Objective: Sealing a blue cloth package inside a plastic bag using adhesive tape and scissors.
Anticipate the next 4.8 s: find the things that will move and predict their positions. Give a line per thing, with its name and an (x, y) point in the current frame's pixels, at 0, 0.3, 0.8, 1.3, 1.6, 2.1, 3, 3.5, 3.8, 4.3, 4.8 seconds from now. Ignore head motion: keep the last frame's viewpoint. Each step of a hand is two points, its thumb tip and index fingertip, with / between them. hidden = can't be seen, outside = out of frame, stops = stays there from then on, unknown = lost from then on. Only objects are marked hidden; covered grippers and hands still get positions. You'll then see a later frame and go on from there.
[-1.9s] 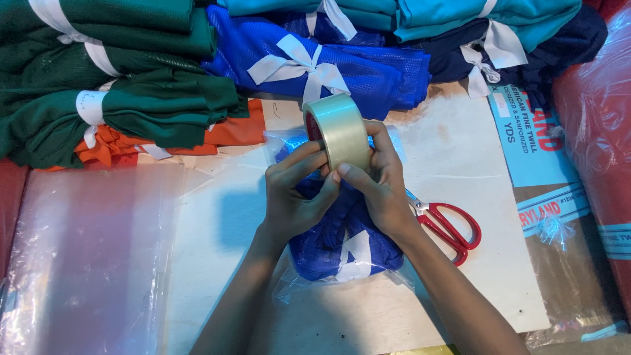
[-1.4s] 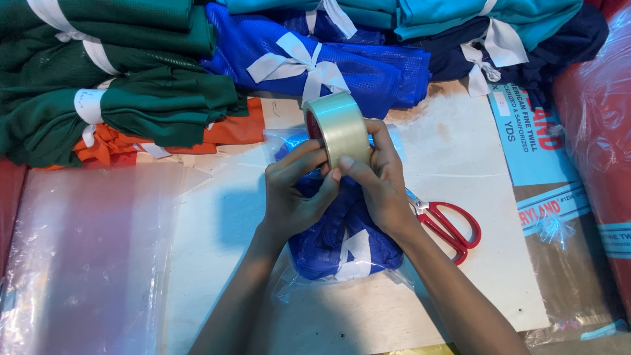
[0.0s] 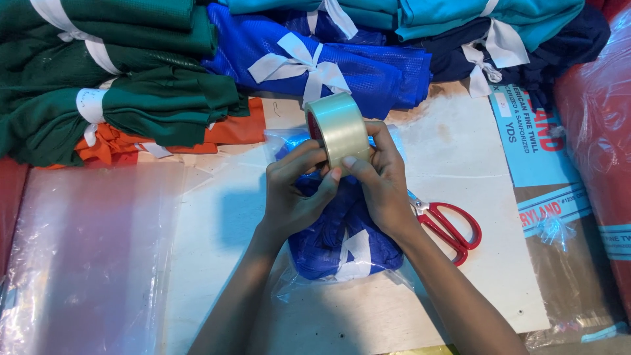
right hand: (342, 156)/(342, 126) (350, 156)/(344, 127) (355, 151)/(349, 130) (352, 152)/(345, 130) (358, 154)/(348, 133) (366, 151)/(348, 134) (348, 156)/(346, 135) (353, 156)/(346, 134) (358, 150)/(350, 136) stops

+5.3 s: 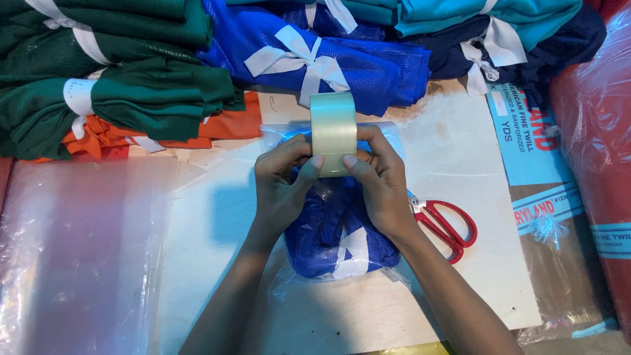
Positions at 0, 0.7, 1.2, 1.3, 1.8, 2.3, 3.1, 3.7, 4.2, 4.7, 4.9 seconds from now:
clear tape roll: (333, 134) (327, 134) (328, 127) (328, 127) (330, 129) (330, 129) (330, 126) (305, 135) (294, 138) (293, 144) (293, 145)
left hand: (320, 149)/(330, 162) (320, 153)/(321, 163) (334, 158)/(333, 135) (338, 158)/(335, 137) (348, 171)/(340, 142) (344, 180)/(346, 157) (340, 160)/(338, 143) (325, 160)/(319, 144) (321, 158)/(316, 146) (324, 160)/(316, 153) (321, 159)/(316, 155)
right hand: (354, 155)/(344, 132) (348, 157)/(338, 132) (344, 148)/(350, 118) (346, 146)/(352, 120) (354, 151)/(352, 123) (347, 154)/(347, 123) (358, 144)/(350, 121) (337, 150)/(345, 137) (338, 150)/(335, 143) (333, 154)/(334, 150) (335, 154)/(334, 151)

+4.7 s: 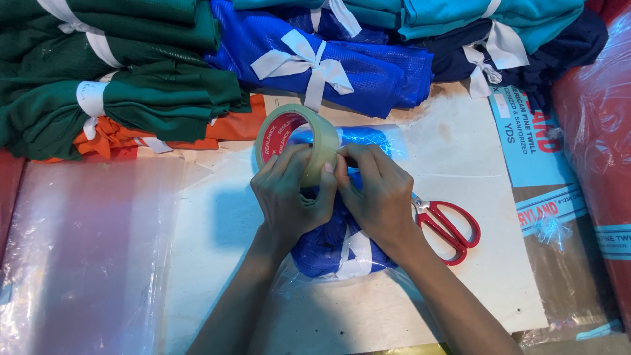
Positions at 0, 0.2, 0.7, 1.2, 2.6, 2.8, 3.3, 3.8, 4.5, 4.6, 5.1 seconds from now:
left hand: (328, 161)/(320, 154) (325, 159)/(320, 156) (325, 161)/(320, 157) (322, 161)/(319, 159) (326, 164)/(322, 168) (326, 162)/(322, 167) (324, 159)/(321, 160) (314, 163)/(327, 165) (323, 161)/(327, 163) (323, 162)/(329, 164) (317, 159)/(325, 162)

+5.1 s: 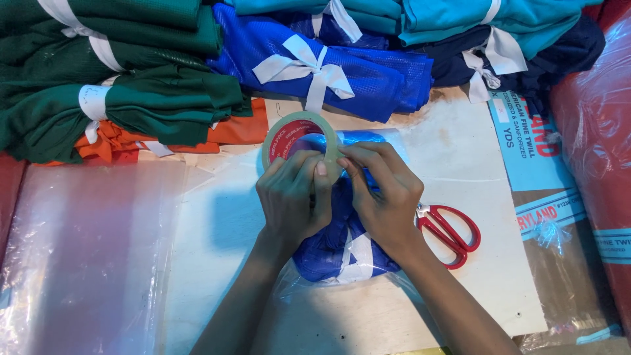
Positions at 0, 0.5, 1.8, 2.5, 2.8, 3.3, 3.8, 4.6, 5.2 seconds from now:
left hand: (320, 164)/(327, 166) (326, 166)/(332, 169) (325, 167)/(329, 173) (304, 164)/(313, 177) (300, 164)/(313, 174) (317, 170)/(319, 182) (291, 162)/(307, 183) (307, 160)/(311, 191) (298, 160)/(307, 183)
right hand: (344, 155)/(342, 150) (344, 161)/(344, 160) (346, 156)/(347, 160) (334, 168)/(341, 153) (339, 164)/(338, 161) (346, 162)/(344, 171) (329, 171)/(333, 153) (348, 163)/(348, 172) (330, 171)/(335, 162)

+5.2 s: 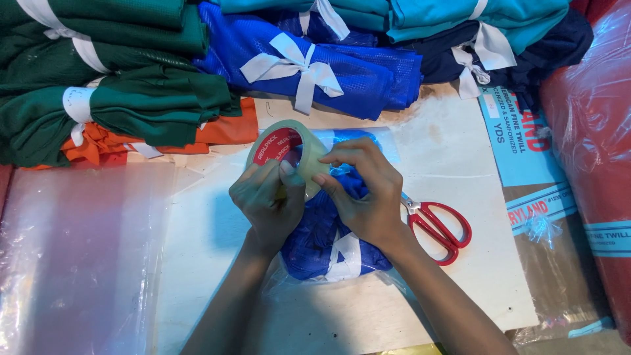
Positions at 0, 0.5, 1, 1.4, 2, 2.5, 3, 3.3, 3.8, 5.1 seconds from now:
clear tape roll: (287, 161) (290, 161) (291, 162) (286, 163) (283, 162) (302, 171) (342, 231) (346, 231) (349, 223) (345, 227)
red-handled scissors: (430, 222) (430, 222) (430, 222) (430, 222) (430, 222) (430, 222) (430, 222) (430, 222) (426, 217) (445, 190)
left hand: (283, 159)/(295, 182) (301, 164)/(300, 183) (289, 159)/(295, 189) (285, 160)/(281, 194) (285, 157)/(274, 194) (321, 168)/(293, 108) (334, 204)/(312, 145) (346, 207)/(360, 186) (349, 199)/(355, 168) (346, 214)/(358, 160)
right hand: (317, 170)/(322, 161) (334, 159)/(333, 163) (339, 159)/(337, 163) (346, 154)/(343, 163) (347, 154)/(343, 158) (338, 137)/(343, 143) (336, 160)/(340, 132) (335, 161)/(345, 128) (415, 214)/(419, 192) (440, 246)/(405, 178)

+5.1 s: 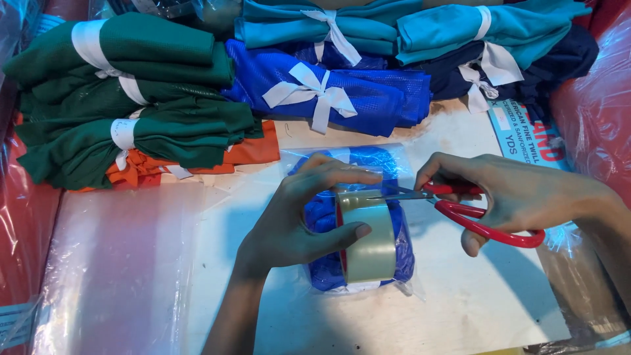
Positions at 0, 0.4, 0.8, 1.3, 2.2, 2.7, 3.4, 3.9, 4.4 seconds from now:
clear tape roll: (367, 237) (366, 239) (365, 238) (367, 241) (364, 233) (449, 166) (465, 144) stops
red-handled scissors: (456, 202) (445, 198) (441, 195) (445, 196) (445, 218) (471, 244) stops
piece of clear tape: hidden hidden hidden (362, 190) (350, 172) (242, 140) (378, 178) (391, 200) (422, 136)
left hand: (367, 226)/(376, 177) (368, 229)/(377, 177) (369, 230)/(376, 180) (372, 238)/(378, 181) (362, 209)/(364, 157) (207, 167)/(229, 138) (360, 205)/(376, 177) (378, 227)/(410, 220) (362, 130)/(357, 142)
right hand: (455, 255)/(419, 191) (439, 238)/(410, 192) (433, 229)/(416, 198) (437, 225)/(424, 200) (454, 233)/(441, 200) (464, 204)/(459, 186) (398, 191)/(388, 174) (400, 191)/(396, 205) (401, 153)/(430, 133)

